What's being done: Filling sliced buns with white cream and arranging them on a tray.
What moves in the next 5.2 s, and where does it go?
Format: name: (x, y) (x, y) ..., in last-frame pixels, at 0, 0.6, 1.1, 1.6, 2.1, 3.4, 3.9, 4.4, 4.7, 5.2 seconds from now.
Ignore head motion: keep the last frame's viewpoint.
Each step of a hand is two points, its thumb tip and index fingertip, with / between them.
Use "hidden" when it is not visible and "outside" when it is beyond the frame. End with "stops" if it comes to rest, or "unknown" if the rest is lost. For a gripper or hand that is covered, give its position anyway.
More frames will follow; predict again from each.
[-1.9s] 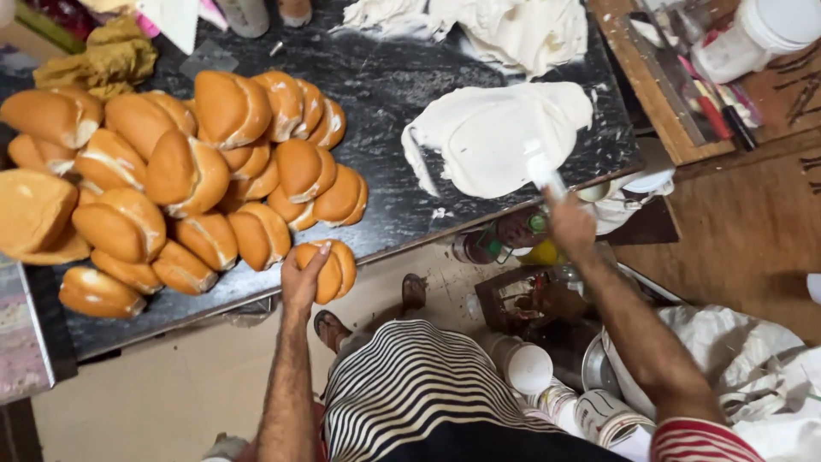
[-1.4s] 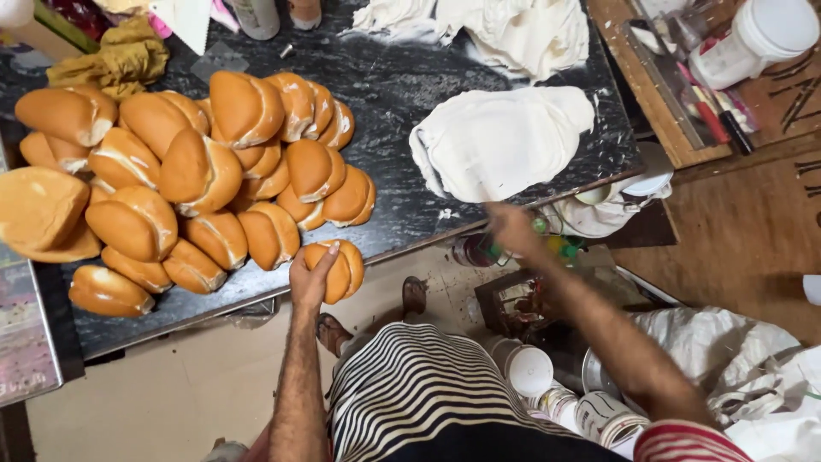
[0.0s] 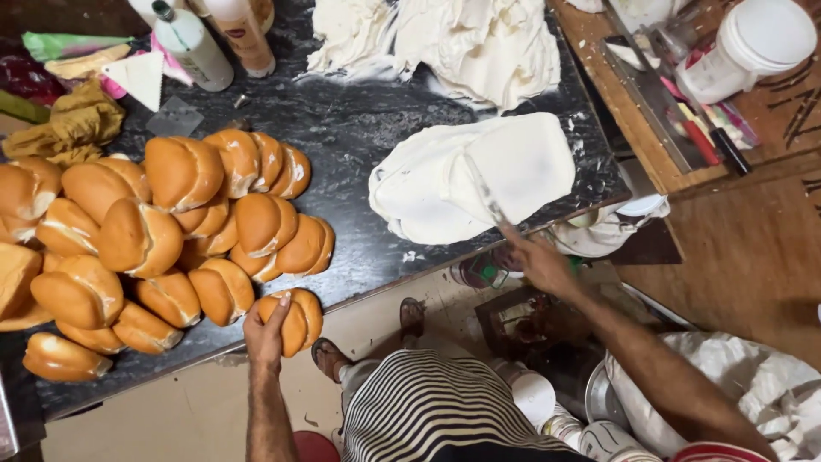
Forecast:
blue-handled metal spatula: (496, 216) (522, 196) (473, 232) (537, 192) (476, 204) (488, 235) (573, 218) (392, 244) (504, 220) (571, 198)
right hand: (512, 253)/(504, 229) (520, 227)/(519, 206) (495, 271)/(472, 242) (527, 232)/(533, 198) (478, 227)/(479, 230) (501, 255)/(494, 248) (568, 238)/(586, 218) (398, 264)/(403, 237) (506, 252)/(499, 218) (576, 204)/(579, 184)

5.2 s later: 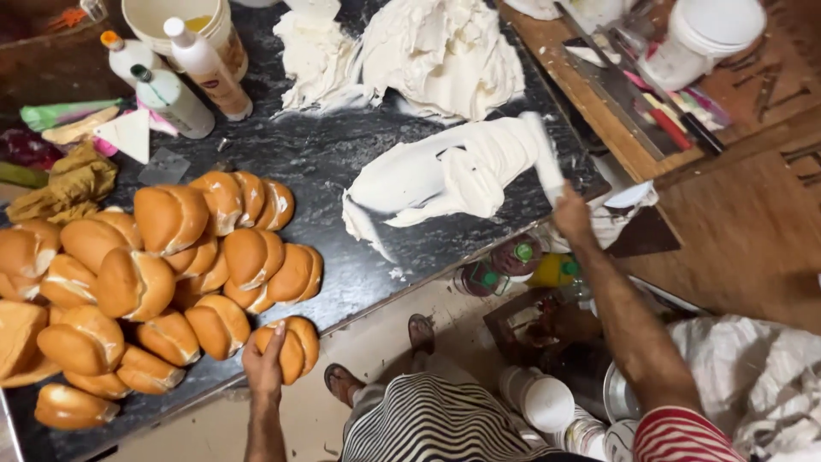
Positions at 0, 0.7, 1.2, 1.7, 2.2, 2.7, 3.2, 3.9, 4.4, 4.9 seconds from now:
blue-handled metal spatula: (554, 186) (535, 185) (444, 229) (484, 234) (518, 207) (475, 205) (435, 234) (400, 282) (522, 210) (438, 200)
right hand: (559, 191)/(560, 171) (538, 219)/(534, 188) (473, 241)/(476, 236) (505, 260)/(474, 241) (491, 240)/(474, 206) (472, 234)/(473, 193) (467, 280)/(448, 251) (412, 291)/(414, 263) (527, 256)/(522, 215) (447, 218)/(449, 193)

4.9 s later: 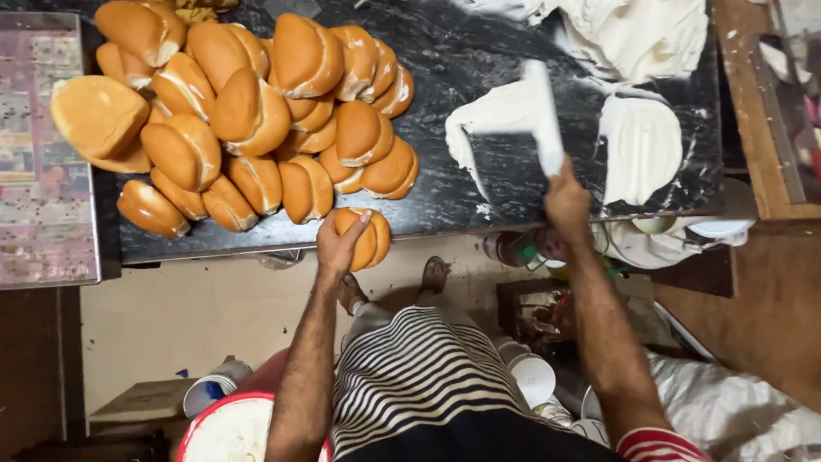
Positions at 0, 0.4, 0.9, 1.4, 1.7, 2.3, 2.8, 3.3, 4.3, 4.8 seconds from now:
blue-handled metal spatula: (552, 157) (510, 248) (552, 194) (576, 201) (493, 200) (557, 204) (533, 224) (546, 207) (544, 209) (491, 231)
right hand: (553, 179)/(565, 155) (528, 275)/(526, 255) (549, 245)/(562, 205) (585, 236)/(593, 212) (494, 235)/(509, 212) (542, 251)/(555, 218) (539, 246)/(534, 235) (542, 242)/(550, 220) (531, 244)/(544, 217) (497, 258)/(489, 253)

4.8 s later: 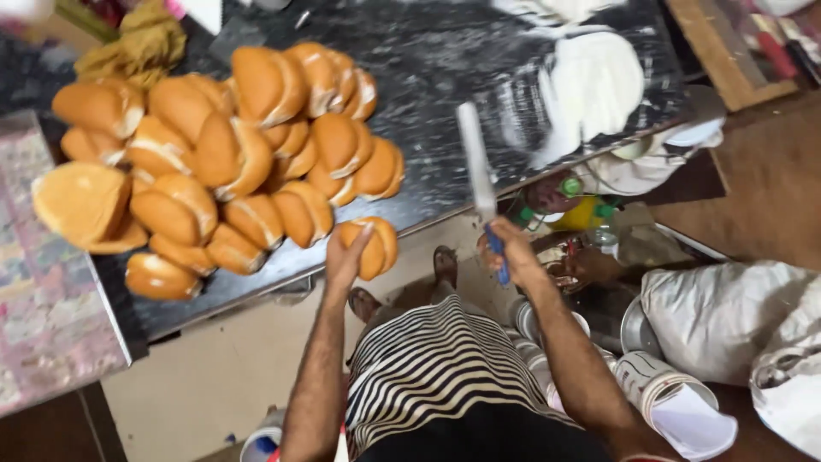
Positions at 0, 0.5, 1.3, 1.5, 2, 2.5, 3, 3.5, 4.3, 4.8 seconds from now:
blue-handled metal spatula: (485, 201) (631, 184) (553, 177) (515, 183) (489, 178) (521, 170) (527, 186) (515, 202) (529, 178) (566, 210)
golden sliced bun: (367, 246) (390, 235) (492, 155) (504, 134) (488, 122) (513, 116) (536, 150) (477, 145) (515, 134) (505, 170)
left hand: (369, 229)/(363, 227) (360, 226)/(358, 227) (456, 178)/(442, 152) (466, 161)/(451, 128) (474, 161)/(448, 128) (491, 158)/(461, 122) (470, 165)/(471, 143) (416, 168)/(431, 152) (500, 168)/(465, 132) (472, 204)/(451, 161)
right hand: (498, 225)/(489, 223) (631, 216)/(637, 193) (568, 219)/(561, 187) (535, 228)/(534, 193) (518, 231)/(513, 191) (536, 225)/(533, 186) (536, 214)/(534, 200) (539, 232)/(532, 209) (545, 226)/(530, 196) (607, 248)/(594, 229)

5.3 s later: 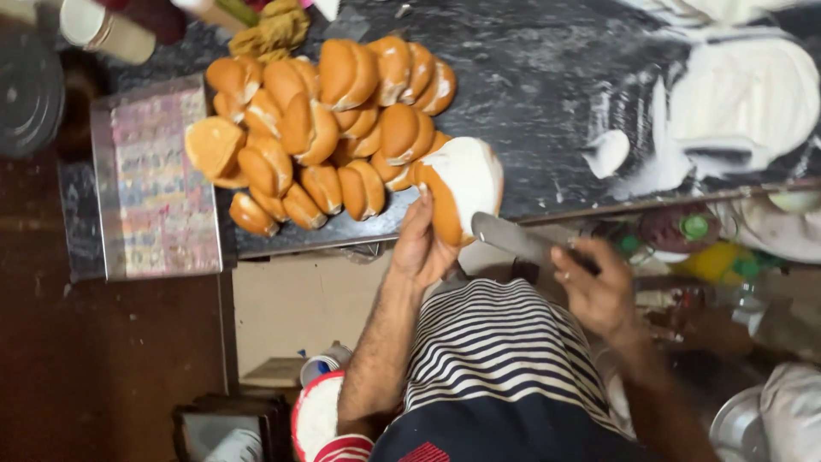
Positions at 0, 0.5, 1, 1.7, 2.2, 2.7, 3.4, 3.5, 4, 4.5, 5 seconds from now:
blue-handled metal spatula: (541, 250) (541, 213) (501, 203) (551, 211) (538, 227) (683, 267) (659, 185) (617, 204) (547, 175) (526, 201) (570, 196)
golden sliced bun: (459, 190) (461, 146) (467, 148) (481, 226) (511, 102) (558, 35) stops
golden sliced bun: (348, 73) (348, 73) (348, 73) (348, 73) (348, 73) (348, 73) (408, 139) (446, 162) (498, 172) (507, 145) (517, 144)
left hand: (426, 193)/(459, 176) (447, 172)/(462, 150) (493, 182)/(472, 153) (447, 204)/(475, 208) (484, 96)/(505, 92) (549, 44)/(529, 18) (380, 128)/(405, 123) (407, 155)/(436, 140) (496, 176)/(499, 144) (525, 174)/(510, 144) (539, 172)/(508, 121)
right hand: (555, 266)/(550, 247) (547, 252)/(551, 222) (516, 258)/(520, 217) (572, 228)/(556, 209) (554, 248)/(547, 229) (650, 305)/(652, 286) (655, 217)/(664, 191) (619, 224)/(623, 203) (558, 221)/(564, 182) (546, 251)/(548, 203) (561, 252)/(572, 214)

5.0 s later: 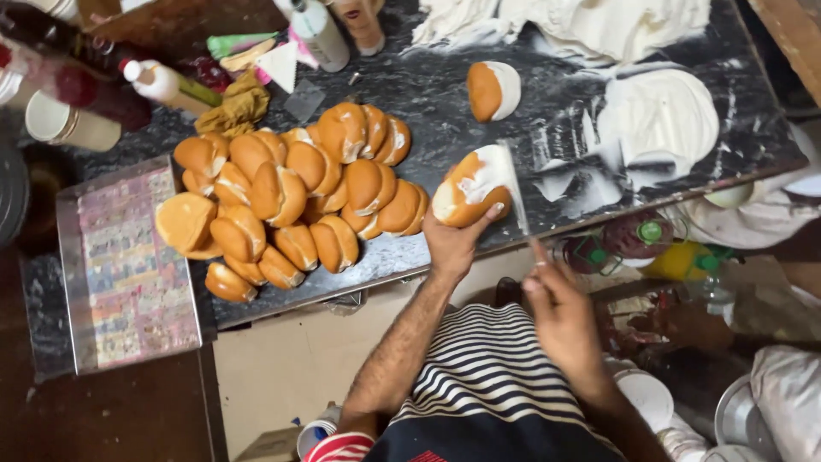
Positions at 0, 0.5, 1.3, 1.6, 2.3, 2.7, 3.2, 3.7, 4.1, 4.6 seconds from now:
blue-handled metal spatula: (525, 228) (550, 236) (521, 247) (510, 238) (523, 246) (513, 277) (514, 251) (489, 228) (536, 302) (516, 241)
golden sliced bun: (472, 187) (496, 245) (431, 182) (447, 200) (483, 282) (438, 225) (436, 190) (447, 197) (453, 210) (461, 269)
left hand: (496, 210)/(460, 169) (467, 235)/(489, 220) (426, 202)/(427, 179) (477, 218)/(447, 187) (454, 276)/(479, 260) (417, 239)/(435, 223) (422, 208)/(433, 186) (475, 215)/(449, 189) (471, 231)/(446, 193) (428, 256)/(456, 249)
right hand: (527, 281)/(530, 245) (567, 262)/(554, 236) (530, 291)/(533, 256) (513, 282)/(513, 240) (553, 259)/(536, 234) (521, 295)/(518, 276) (520, 286)/(521, 253) (499, 282)/(499, 239) (554, 332)/(522, 299) (538, 255)/(521, 235)

